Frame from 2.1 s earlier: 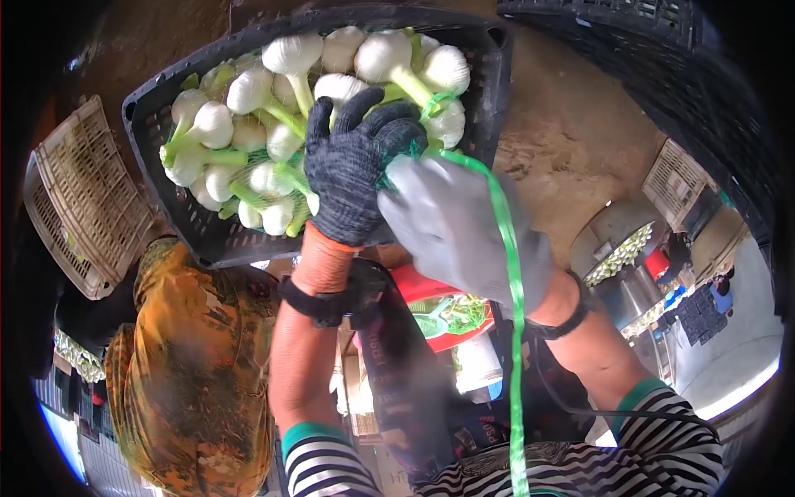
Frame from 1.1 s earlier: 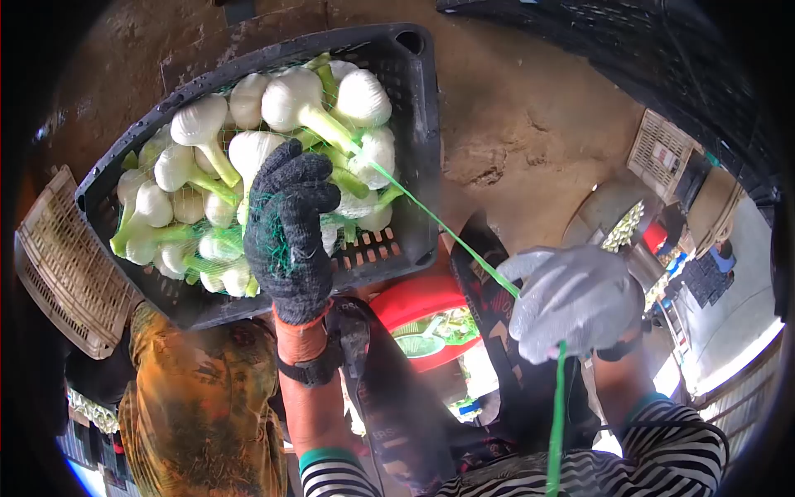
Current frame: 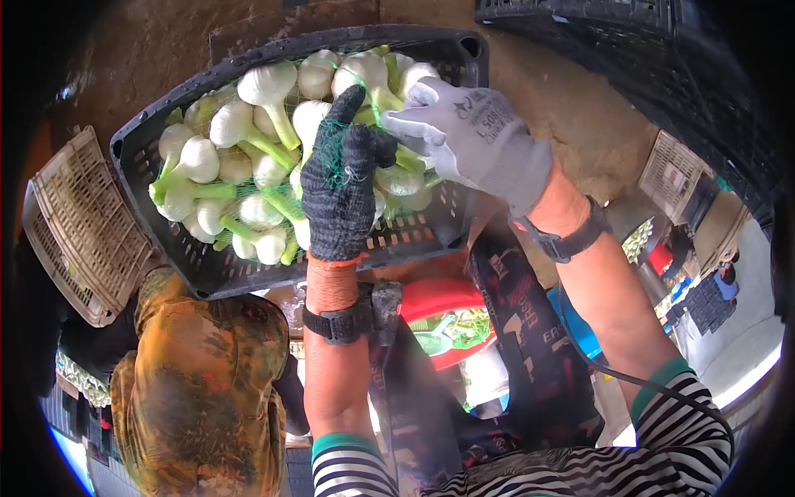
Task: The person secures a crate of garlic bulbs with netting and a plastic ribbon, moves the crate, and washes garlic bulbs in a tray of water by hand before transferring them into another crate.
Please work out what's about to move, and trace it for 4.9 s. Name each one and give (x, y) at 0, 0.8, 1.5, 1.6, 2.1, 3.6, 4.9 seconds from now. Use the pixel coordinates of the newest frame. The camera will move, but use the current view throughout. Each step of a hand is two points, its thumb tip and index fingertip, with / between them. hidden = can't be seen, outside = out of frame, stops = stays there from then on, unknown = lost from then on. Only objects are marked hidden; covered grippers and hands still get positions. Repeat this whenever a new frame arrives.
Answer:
green mesh netting: (311, 155) (322, 149) (336, 136) (335, 132) (332, 140) (313, 146) (272, 177)
green plastic ribbon: (376, 114) (431, 196) (416, 156) (405, 148) (397, 128) (301, 200) (324, 164)
left hand: (362, 128)/(381, 122) (377, 115)/(371, 136) (348, 90)/(366, 137) (344, 96)/(368, 141) (394, 174)/(382, 132) (393, 128)/(393, 120) (430, 182)/(411, 154)
right hand: (424, 137)/(392, 121) (465, 233)/(460, 219) (403, 210)/(416, 182) (405, 198)/(413, 177) (394, 161)/(399, 153) (322, 318)/(313, 312) (272, 159)/(251, 158)

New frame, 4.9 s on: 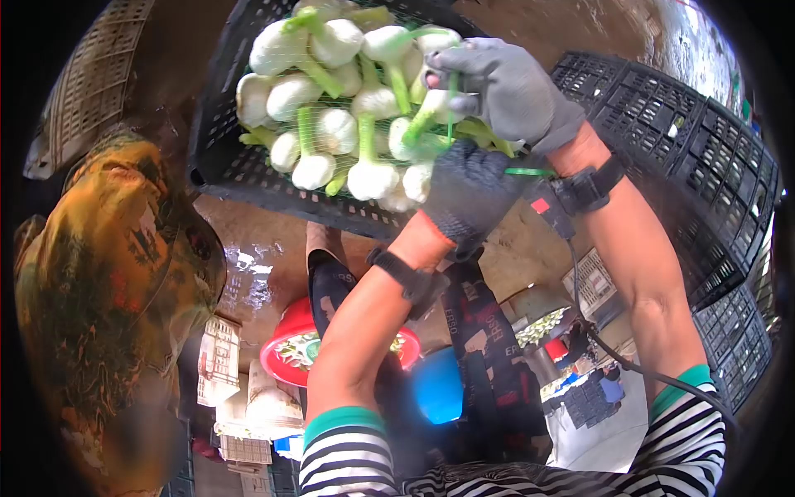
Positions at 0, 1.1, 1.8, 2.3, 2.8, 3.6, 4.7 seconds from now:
green mesh netting: (379, 109) (435, 118) (400, 117) (370, 115) (411, 117) (414, 123) (401, 120)
green plastic ribbon: (466, 130) (420, 166) (501, 124) (435, 121) (508, 106) (496, 207) (465, 103)
left hand: (511, 188)/(514, 164) (501, 129)/(488, 131) (483, 167)/(488, 154) (498, 188)/(508, 168) (465, 157)/(466, 143) (454, 131)/(449, 129) (459, 156)/(456, 146)
right hand: (451, 98)/(436, 83) (319, 250)/(315, 228) (485, 252)/(483, 230) (417, 104)/(409, 90) (537, 32)/(538, 45) (537, 237)/(537, 241) (471, 134)/(459, 124)

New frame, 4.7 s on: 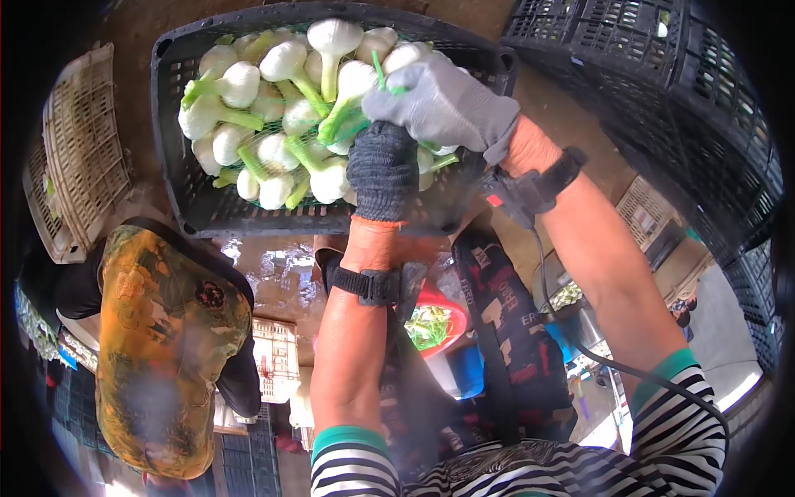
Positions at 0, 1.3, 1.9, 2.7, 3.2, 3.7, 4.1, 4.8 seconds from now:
green mesh netting: (333, 122) (419, 104) (398, 110) (370, 108) (365, 108) (375, 108) stops
green plastic ribbon: (383, 82) (480, 129) (467, 102) (426, 92) (441, 90) (396, 107) (411, 101) (401, 124)
left hand: (406, 134)/(400, 125) (429, 124)/(414, 88) (422, 123)/(420, 114) (410, 100)/(409, 99) (420, 122)/(413, 116) (405, 121)/(405, 111) (410, 111)/(405, 91) (408, 116)/(405, 105)
right hand: (386, 117)/(376, 109) (467, 145)/(462, 128) (497, 105)/(499, 75) (472, 132)/(459, 149) (427, 94)/(433, 80) (429, 139)/(430, 133) (431, 116)/(428, 86) (432, 119)/(430, 100)

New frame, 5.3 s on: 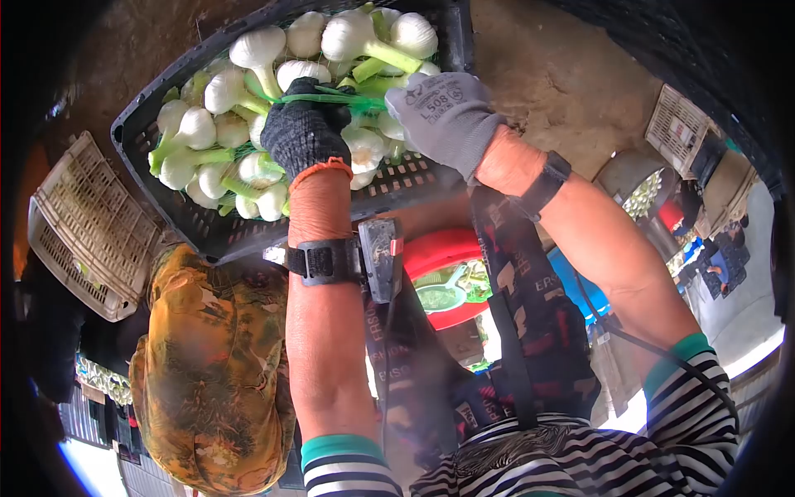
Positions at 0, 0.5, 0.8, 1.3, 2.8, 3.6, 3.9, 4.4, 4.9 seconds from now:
black plastic crate of garlic: (298, 118) (298, 118) (295, 123) (309, 139) hidden hidden hidden hidden hidden
green mesh netting: (298, 114) (298, 114) (304, 113) (324, 129) hidden hidden hidden hidden hidden
green plastic ribbon: (348, 99) (344, 99) (346, 96) (378, 119) hidden hidden hidden hidden hidden
left hand: (333, 107)/(322, 98) (157, 189)/(175, 182) (160, 188)/(157, 185) (173, 212)/(176, 211) unknown
right hand: (408, 111)/(406, 110) (498, 85)/(494, 72) (442, 79)/(440, 82) (487, 87)/(483, 105) unknown

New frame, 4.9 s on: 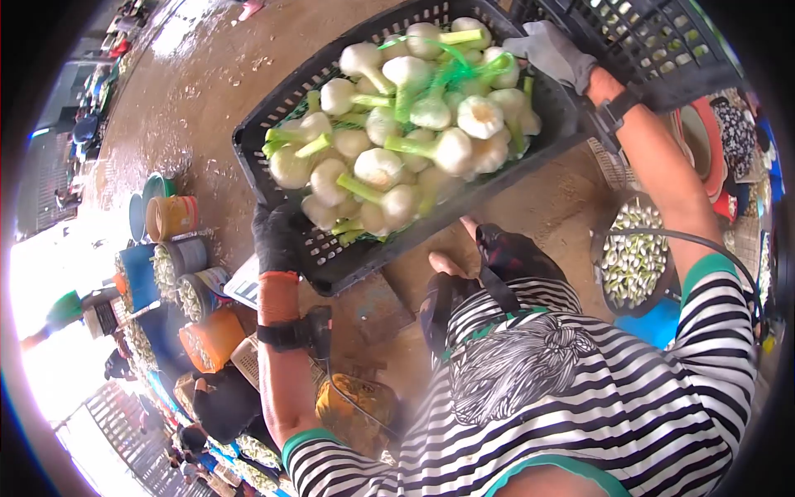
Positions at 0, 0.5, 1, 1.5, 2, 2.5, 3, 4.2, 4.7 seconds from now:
green mesh netting: (422, 106) (415, 104) (416, 112) (399, 142) (399, 142) (399, 142) hidden hidden hidden
left hand: (288, 202)/(289, 195) (291, 191)/(291, 186) (322, 256)/(321, 240) (437, 352)/(430, 350) (541, 376)/(540, 372) (579, 385)/(579, 380) (607, 366)/(607, 365) (640, 381)/(640, 378) (646, 350)/(644, 347)
right hand: (513, 49)/(519, 57) (507, 42)/(516, 48) (568, 98)/(561, 107) (579, 101)/(561, 100) (555, 236)/(558, 227) (521, 279)/(529, 275) (511, 403)/(510, 395) (566, 424)/(565, 426) (572, 452)/(571, 449)

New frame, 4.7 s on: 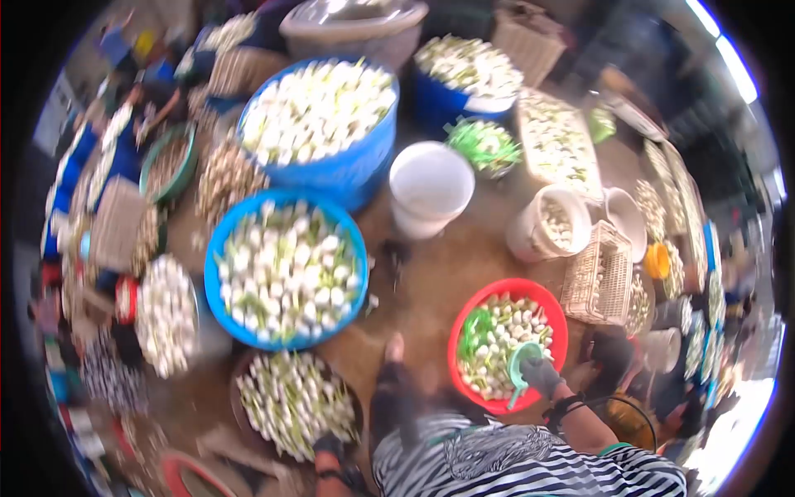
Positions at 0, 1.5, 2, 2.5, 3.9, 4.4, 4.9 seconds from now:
dark green net-lined crate: hidden outside outside outside outside (537, 47) (586, 122)
left hand: (338, 408)/(339, 407) (383, 241)/(387, 233) (436, 60)/(421, 61) (423, 30)/(413, 9) (419, 31)/(405, 13) (408, 34)/(400, 14) (520, 102)/(517, 102)
right hand: (522, 365)/(521, 373) (567, 238)/(566, 248) (579, 232)/(581, 239) (560, 85)/(561, 90) (484, 2)/outside (571, 58)/(567, 56) (606, 143)/(601, 141)

